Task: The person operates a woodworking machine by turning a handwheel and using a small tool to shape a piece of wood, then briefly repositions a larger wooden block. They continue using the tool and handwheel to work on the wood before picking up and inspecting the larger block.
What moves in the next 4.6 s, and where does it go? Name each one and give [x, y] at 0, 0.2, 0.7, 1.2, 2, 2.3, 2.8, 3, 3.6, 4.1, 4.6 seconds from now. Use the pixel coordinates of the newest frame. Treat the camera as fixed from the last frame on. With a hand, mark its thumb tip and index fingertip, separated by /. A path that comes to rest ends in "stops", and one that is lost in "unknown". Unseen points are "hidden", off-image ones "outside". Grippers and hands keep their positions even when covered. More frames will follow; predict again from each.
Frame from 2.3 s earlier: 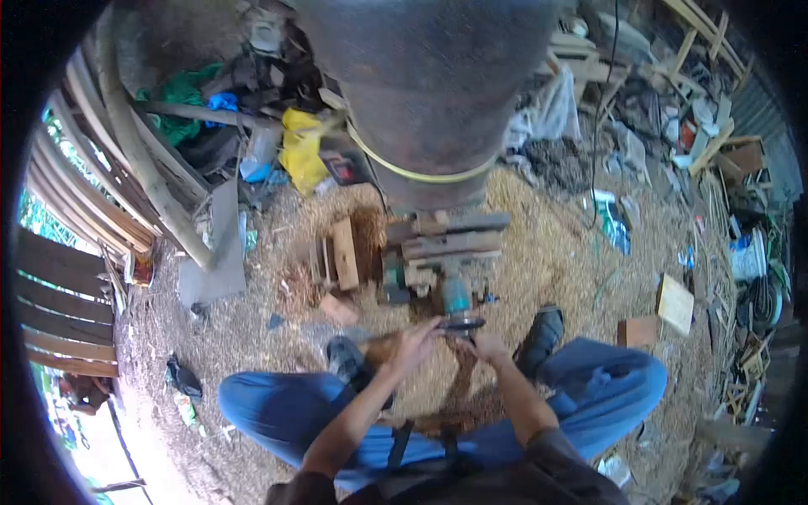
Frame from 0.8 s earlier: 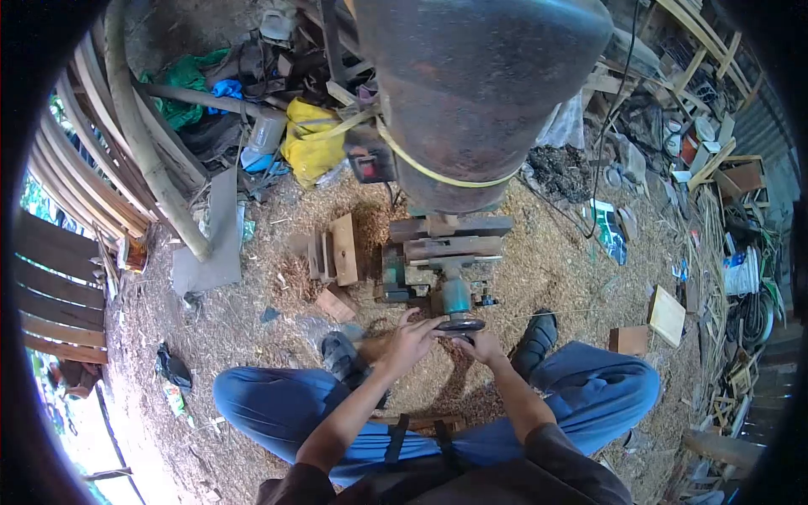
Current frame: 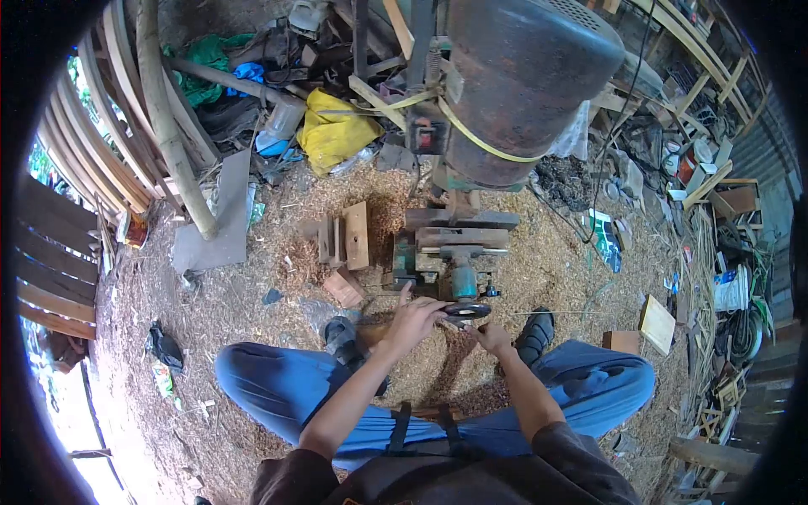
black handwheel: [465, 311] [459, 311] [455, 312] [457, 310] [433, 314] [435, 315] [456, 314] stops
metal lever with black ball knob: [472, 328] [463, 330] [460, 335] [467, 333] [441, 340] [446, 339] [466, 334] stops
left hand: [440, 315]/[444, 306] [430, 314]/[436, 307] [431, 313]/[434, 304] [436, 315]/[439, 303] [406, 314]/[414, 301] [406, 315]/[417, 299] [428, 320]/[436, 303] [430, 322]/[438, 307] [433, 316]/[439, 302] [441, 314]/[443, 300] [439, 315]/[441, 301]
right hand: [465, 328]/[480, 339] [455, 334]/[475, 338] [456, 330]/[463, 338] [454, 324]/[455, 327] [430, 330]/[433, 333] [436, 337]/[434, 333] [454, 334]/[457, 334] [453, 335]/[460, 337] [470, 335]/[473, 338] [457, 333]/[469, 334] [467, 333]/[469, 335]

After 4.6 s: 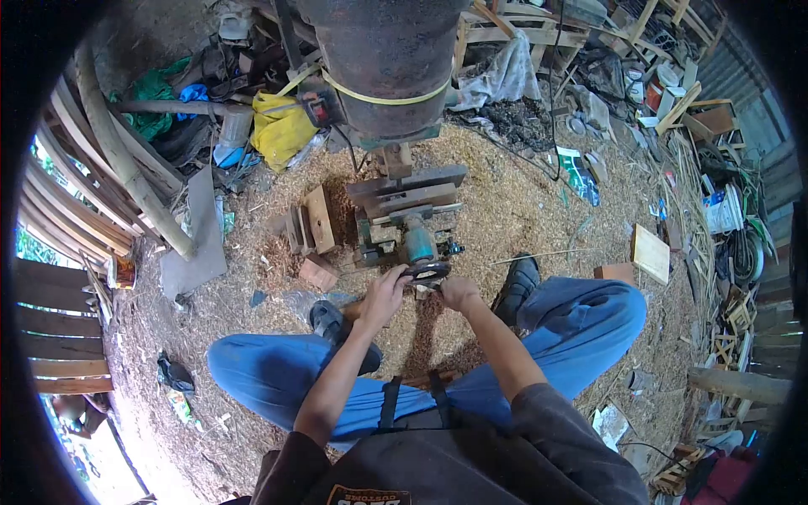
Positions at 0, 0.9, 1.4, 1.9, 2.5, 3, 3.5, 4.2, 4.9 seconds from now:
right hand: [445, 292]/[448, 293] [449, 269]/[455, 271] [432, 269]/[436, 264] [414, 276]/[415, 265] [408, 274]/[411, 265] [409, 277]/[416, 265] [416, 279]/[416, 269] [407, 281]/[408, 268] [424, 276]/[422, 255]

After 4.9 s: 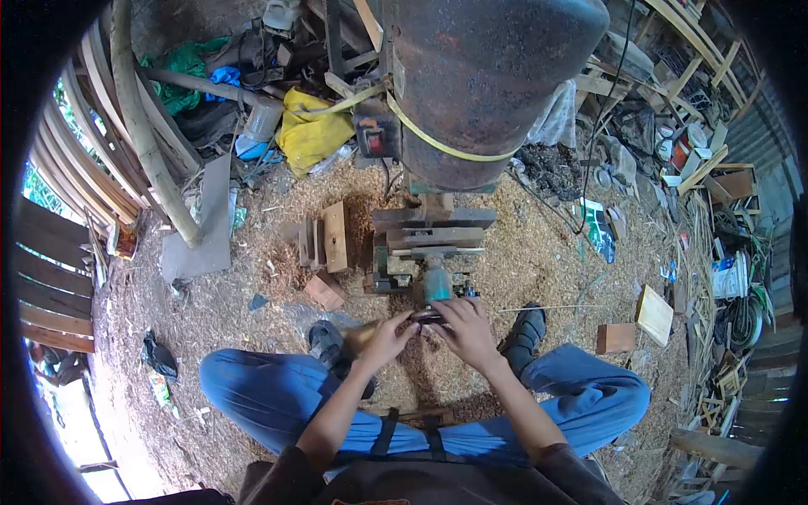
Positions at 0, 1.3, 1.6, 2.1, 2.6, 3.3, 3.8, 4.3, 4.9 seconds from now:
long mortised wooden block: [436, 237] [436, 237] [436, 237] [436, 237] [436, 237] [435, 239] [464, 236] stops
thin pale spacer strip: [437, 251] [437, 251] [437, 251] [437, 251] [437, 251] [434, 253] [459, 250] [464, 251] [454, 255]
left hand: [417, 326]/[411, 309] [420, 322]/[416, 302] [418, 321]/[415, 303] [420, 322]/[418, 307] [421, 318]/[418, 304] [415, 261]/[383, 240] [436, 256]/[418, 238] [435, 259]/[414, 239] [444, 259]/[421, 242]
right hand: [440, 323]/[441, 302] [474, 322]/[475, 306] [445, 323]/[436, 306] [458, 321]/[459, 306] [463, 320]/[466, 300] [464, 256]/[480, 226] [496, 254]/[508, 227] [499, 254]/[508, 229] [493, 259]/[496, 234]

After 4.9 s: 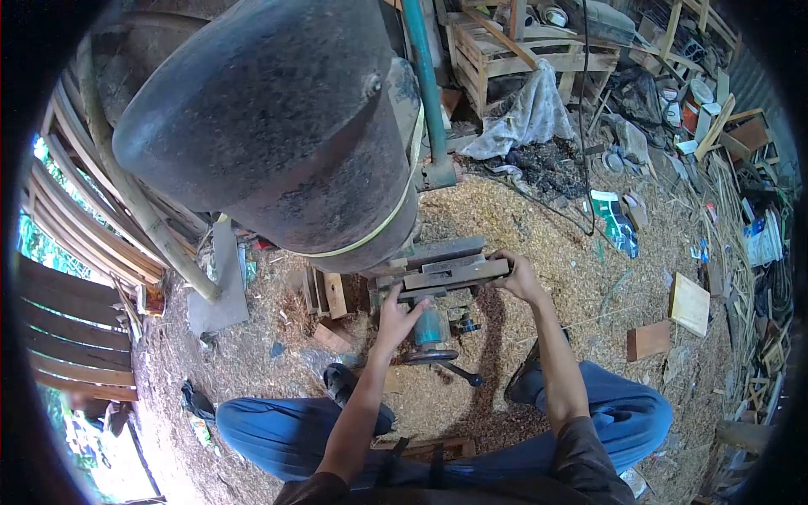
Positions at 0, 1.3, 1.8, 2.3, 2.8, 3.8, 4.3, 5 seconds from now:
long mortised wooden block: [456, 274] [534, 288] [529, 315] stops
thin pale spacer strip: [448, 289] [491, 273] stops
left hand: [429, 301]/[406, 284] [458, 312]/[453, 289] [440, 305]/[441, 283] [439, 303]/[436, 279] [420, 302]/[420, 283] [429, 307]/[425, 288] [414, 308]/[413, 291] [403, 312]/[403, 314]
right hand: [486, 288]/[487, 261] [541, 320]/[545, 297] [464, 300]/[476, 281] [452, 307]/[460, 285] [463, 316]/[454, 298] [449, 318]/[446, 308] [448, 314]/[447, 307] [451, 310]/[446, 302]

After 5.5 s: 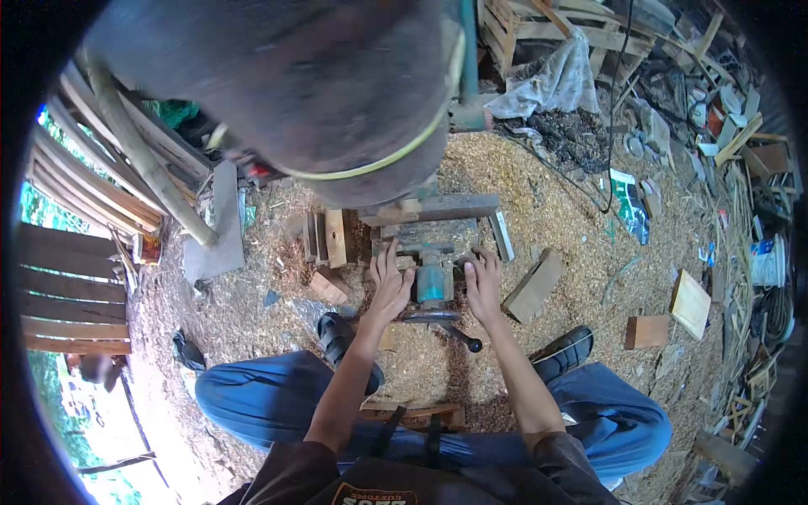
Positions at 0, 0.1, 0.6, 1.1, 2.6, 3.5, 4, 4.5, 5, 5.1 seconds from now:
metal lever with black ball knob: [461, 336] [461, 336] [461, 336] [461, 336] [461, 336] [461, 336] [461, 336] [445, 334] stops
left hand: [415, 268]/[394, 249] [413, 271]/[409, 253] [410, 274]/[418, 262] [416, 275]/[416, 264] [401, 320]/[404, 283] [411, 321]/[412, 306] [412, 327]/[408, 306] [412, 324]/[411, 304] [420, 330]/[419, 327] [415, 330]/[412, 324]
right hand: [467, 266]/[467, 261] [469, 268]/[470, 263] [469, 291]/[472, 286] [472, 299]/[475, 297] [463, 317]/[453, 289] [437, 318]/[437, 308] [436, 316]/[444, 301] [447, 336]/[456, 333] stops

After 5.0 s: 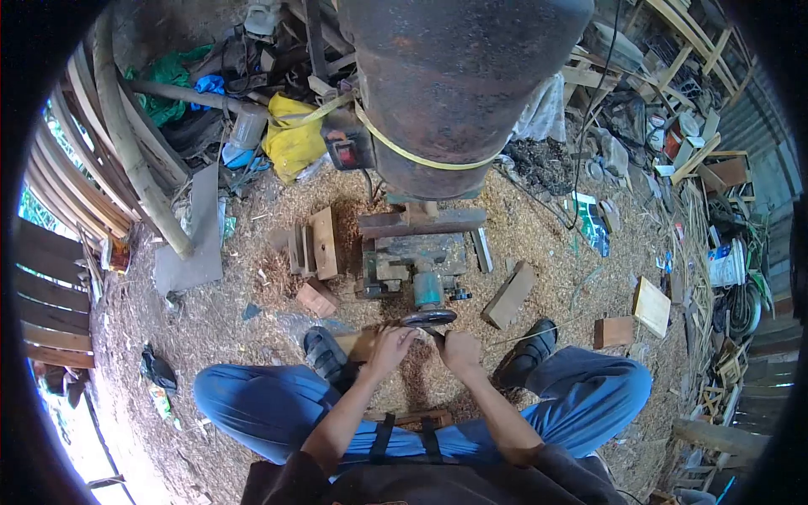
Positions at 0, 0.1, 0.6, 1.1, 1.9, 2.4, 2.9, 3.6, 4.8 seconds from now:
left hand: [414, 335]/[411, 333] [411, 334]/[407, 330] [411, 327]/[409, 311] [411, 328]/[406, 311] [417, 326]/[418, 312] [413, 328]/[412, 317] [411, 325]/[410, 313] [410, 330]/[404, 312] [415, 324]/[412, 307]

